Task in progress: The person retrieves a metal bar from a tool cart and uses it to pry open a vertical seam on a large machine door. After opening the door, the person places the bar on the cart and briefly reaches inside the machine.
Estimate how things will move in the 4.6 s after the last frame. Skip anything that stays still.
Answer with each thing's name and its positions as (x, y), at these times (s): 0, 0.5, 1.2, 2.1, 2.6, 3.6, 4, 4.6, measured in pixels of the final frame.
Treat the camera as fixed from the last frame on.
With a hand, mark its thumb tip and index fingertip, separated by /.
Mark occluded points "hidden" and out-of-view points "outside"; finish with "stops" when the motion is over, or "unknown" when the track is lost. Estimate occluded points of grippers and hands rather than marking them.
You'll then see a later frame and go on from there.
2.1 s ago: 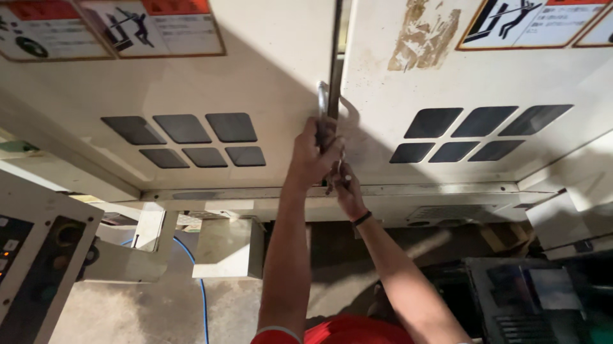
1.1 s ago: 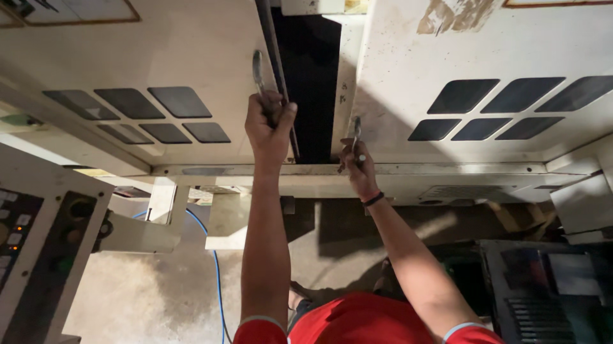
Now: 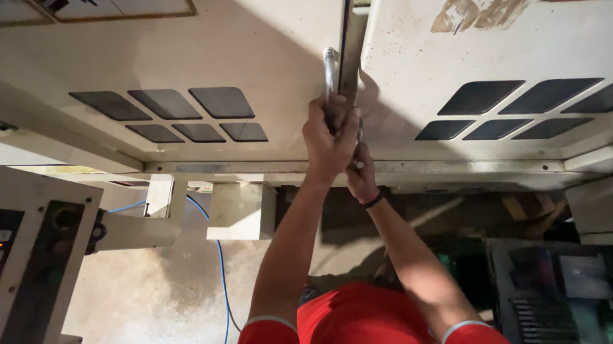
cream sliding door with warning labels: (182, 65) (181, 69) (162, 60) (169, 43) (172, 47) (166, 51) stops
cream sliding door with torn sticker residue: (493, 53) (480, 62) (499, 57) (533, 38) (540, 35) (530, 38) stops
left hand: (355, 112)/(339, 102) (353, 115)/(337, 103) (357, 117)/(339, 101) (366, 120)/(351, 93) (368, 119)/(353, 92) (367, 116)/(352, 91) stops
right hand: (347, 162)/(347, 152) (344, 165)/(341, 154) (347, 161)/(340, 141) (348, 152)/(350, 133) (354, 153)/(360, 126) (351, 156)/(350, 136) stops

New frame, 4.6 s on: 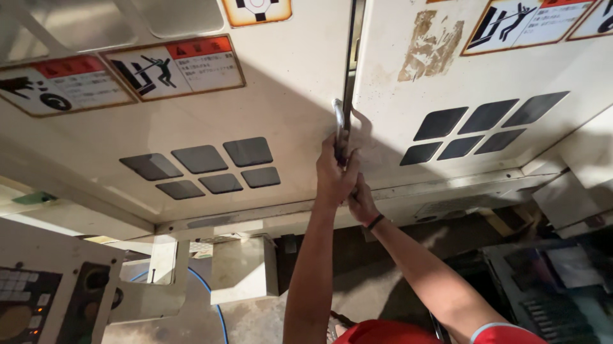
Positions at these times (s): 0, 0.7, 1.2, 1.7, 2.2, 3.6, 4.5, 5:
cream sliding door with warning labels: (192, 119) (192, 121) (182, 124) (148, 168) (127, 169) (142, 153) (139, 154) (116, 154)
cream sliding door with torn sticker residue: (465, 81) (464, 81) (464, 79) (445, 102) (440, 123) (389, 130) (365, 113) (346, 116)
thin metal rod: hidden hidden (345, 192) (358, 185) (384, 193) (320, 203) (301, 202) (272, 199)
left hand: (357, 151)/(341, 132) (356, 152)/(341, 134) (342, 155)/(329, 136) (261, 160)/(245, 153) (227, 169)/(211, 166) (276, 171)/(260, 154) (272, 163)/(254, 149) (245, 163)/(228, 154)
right hand: (342, 188)/(344, 175) (344, 187)/(343, 173) (347, 182)/(343, 176) (361, 180)/(356, 174) (381, 180)/(378, 171) (323, 189)/(323, 182) (295, 189)/(291, 179) (271, 196)/(266, 182)

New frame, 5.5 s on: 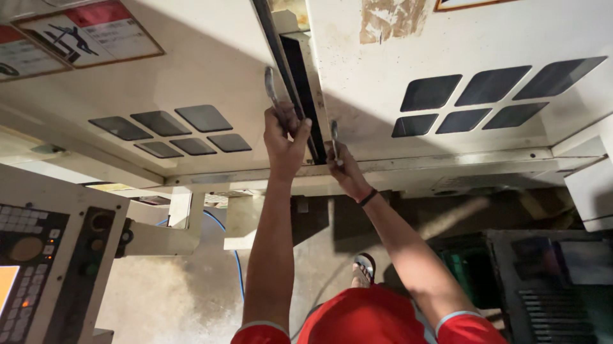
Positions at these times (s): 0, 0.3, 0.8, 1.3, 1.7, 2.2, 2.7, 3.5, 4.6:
cream sliding door with warning labels: (148, 88) (151, 88) (154, 81) (159, 72) (171, 66) (165, 69) (154, 73) (157, 72) (160, 71)
cream sliding door with torn sticker residue: (460, 48) (464, 48) (460, 39) (457, 29) (455, 21) (451, 24) (466, 26) stops
left hand: (309, 121)/(292, 107) (309, 120)/(294, 107) (308, 117)/(293, 106) (318, 103)/(304, 92) (321, 97)/(306, 86) (318, 99)/(303, 87) (309, 103)/(294, 97) (313, 101)/(297, 90) (314, 100)/(300, 89)
right hand: (327, 163)/(326, 140) (330, 164)/(327, 141) (326, 162)/(323, 137) (335, 145)/(331, 127) (338, 142)/(335, 122) (337, 143)/(329, 124) (327, 142)/(320, 125) (333, 145)/(328, 127) (336, 144)/(331, 128)

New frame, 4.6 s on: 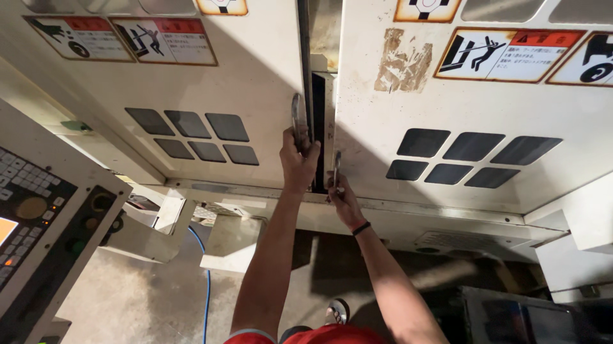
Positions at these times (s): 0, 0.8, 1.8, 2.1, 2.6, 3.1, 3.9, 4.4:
cream sliding door with warning labels: (187, 90) (189, 92) (195, 92) (199, 94) (216, 103) (232, 96) (214, 89) (212, 92)
cream sliding door with torn sticker residue: (455, 107) (460, 108) (467, 109) (470, 111) (507, 120) (526, 116) (490, 107) (493, 109)
thin metal rod: (332, 192) (334, 195) (339, 195) (343, 196) (358, 204) (368, 201) (355, 193) (357, 196)
left hand: (317, 142)/(306, 130) (319, 145)/(309, 132) (327, 147)/(315, 132) (332, 151)/(320, 134) (355, 166)/(344, 145) (368, 166)/(360, 139) (352, 151)/(334, 128) (351, 156)/(337, 132)
right hand: (329, 186)/(327, 171) (331, 192)/(330, 173) (337, 189)/(337, 174) (341, 192)/(341, 176) (360, 199)/(363, 184) (371, 195)/(375, 179) (359, 195)/(357, 176) (360, 195)/(360, 179)

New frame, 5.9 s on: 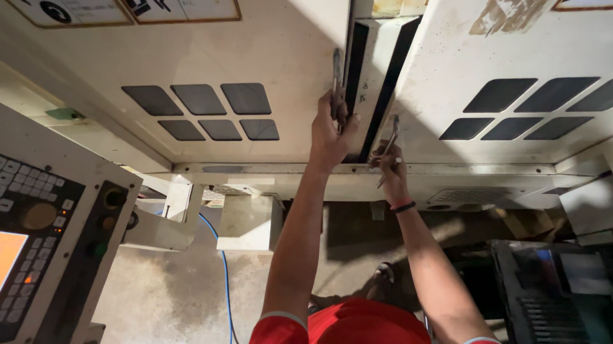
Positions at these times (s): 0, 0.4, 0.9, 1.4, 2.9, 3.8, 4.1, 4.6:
cream sliding door with warning labels: (201, 57) (202, 58) (199, 61) (201, 59) (188, 73) (127, 110) (113, 122) (115, 113)
cream sliding door with torn sticker residue: (522, 53) (521, 54) (521, 56) (522, 54) (535, 65) (488, 112) (431, 124) (431, 124)
thin metal rod: (386, 175) (386, 176) (384, 177) (386, 177) (408, 172) (457, 185) hidden hidden
left hand: (357, 116)/(339, 89) (358, 119)/(339, 90) (354, 120)/(338, 94) (355, 120)/(339, 93) (331, 115)/(321, 97) (209, 112)/(189, 102) (189, 115)/(168, 104) (174, 108)/(156, 103)
right hand: (383, 154)/(382, 141) (382, 158)/(383, 142) (380, 159)/(380, 144) (382, 159)/(381, 143) (400, 157)/(396, 146) (462, 165)/(470, 150) (411, 288)/(424, 289) (394, 287)/(396, 292)

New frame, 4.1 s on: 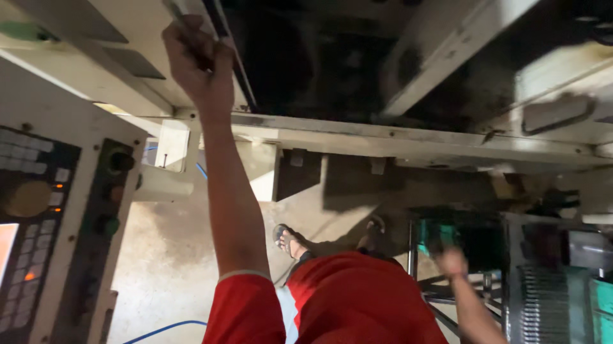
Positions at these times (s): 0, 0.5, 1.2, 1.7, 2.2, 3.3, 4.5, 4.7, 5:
cream sliding door with warning labels: (120, 43) (122, 29) outside outside outside (27, 24) outside outside (27, 6)
thin metal rod with shiny tip: hidden hidden outside outside outside (290, 5) (291, 6) (291, 6) outside
left hand: (225, 42)/(199, 23) (207, 30)/(183, 20) (167, 47)/(138, 53) (123, 52)/(94, 59) (118, 53)/(92, 58) (128, 55)/(102, 55) (145, 45)/(118, 46) (147, 47)/(118, 49) (143, 52)/(117, 57)
right hand: (427, 247)/(437, 249) (412, 247)/(412, 251) (300, 32)/(298, 27) outside outside outside outside outside outside

